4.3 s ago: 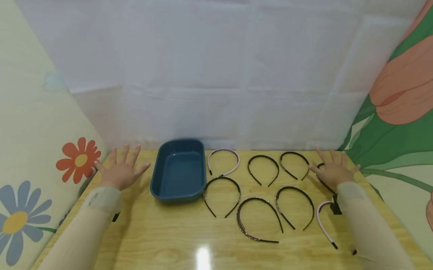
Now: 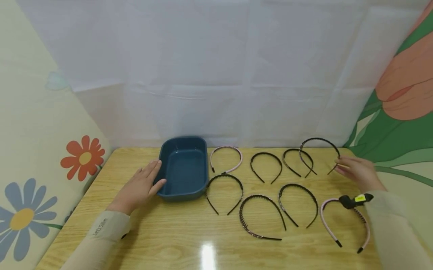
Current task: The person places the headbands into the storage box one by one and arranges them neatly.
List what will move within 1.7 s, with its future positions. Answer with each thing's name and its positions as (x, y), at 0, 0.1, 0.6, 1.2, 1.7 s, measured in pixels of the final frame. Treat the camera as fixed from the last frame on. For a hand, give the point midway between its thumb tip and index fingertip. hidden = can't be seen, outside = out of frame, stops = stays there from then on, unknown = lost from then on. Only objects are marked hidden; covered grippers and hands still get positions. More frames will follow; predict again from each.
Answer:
black beaded headband: (319, 154) (315, 153) (294, 151) (266, 150) (247, 150)
right hand: (321, 158) (316, 157) (296, 155) (269, 154) (251, 154)

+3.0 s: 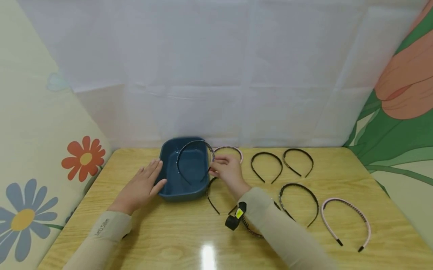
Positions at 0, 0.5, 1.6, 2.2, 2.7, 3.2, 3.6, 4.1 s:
black beaded headband: (196, 160) (187, 161) (182, 168) (180, 172) (183, 176) stops
right hand: (198, 160) (187, 160) (180, 163) (179, 166) (178, 167) (184, 166) (201, 164) (230, 162)

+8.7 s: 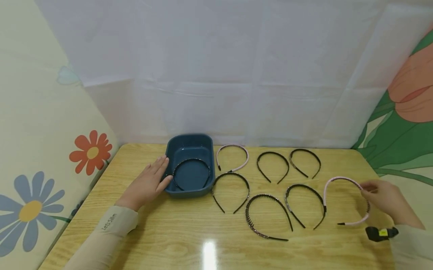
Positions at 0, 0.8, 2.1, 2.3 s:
pink headband with black tips: (347, 200) (323, 181) (281, 168) (273, 168)
right hand: (343, 187) (322, 172) (281, 159) (274, 160)

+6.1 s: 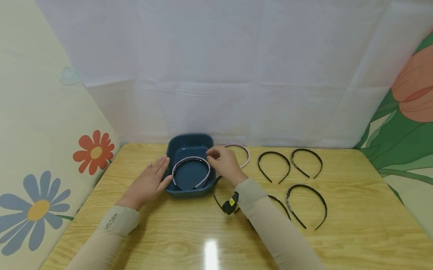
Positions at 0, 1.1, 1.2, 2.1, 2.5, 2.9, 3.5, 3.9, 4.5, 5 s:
right hand: (194, 155) (253, 150) (259, 150) (300, 150) (306, 155) (306, 164) (306, 170) (308, 170) (311, 169) (313, 167)

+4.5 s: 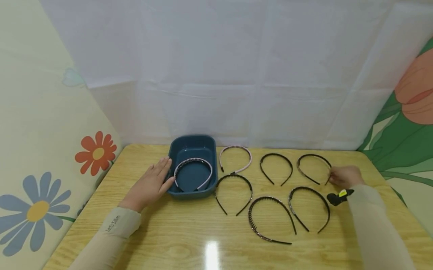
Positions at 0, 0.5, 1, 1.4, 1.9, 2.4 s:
thin black headband: (315, 168) (316, 167) (310, 158) (299, 154) (285, 150) hidden
right hand: (313, 171) (315, 169) (311, 160) (299, 156) (286, 153) unknown

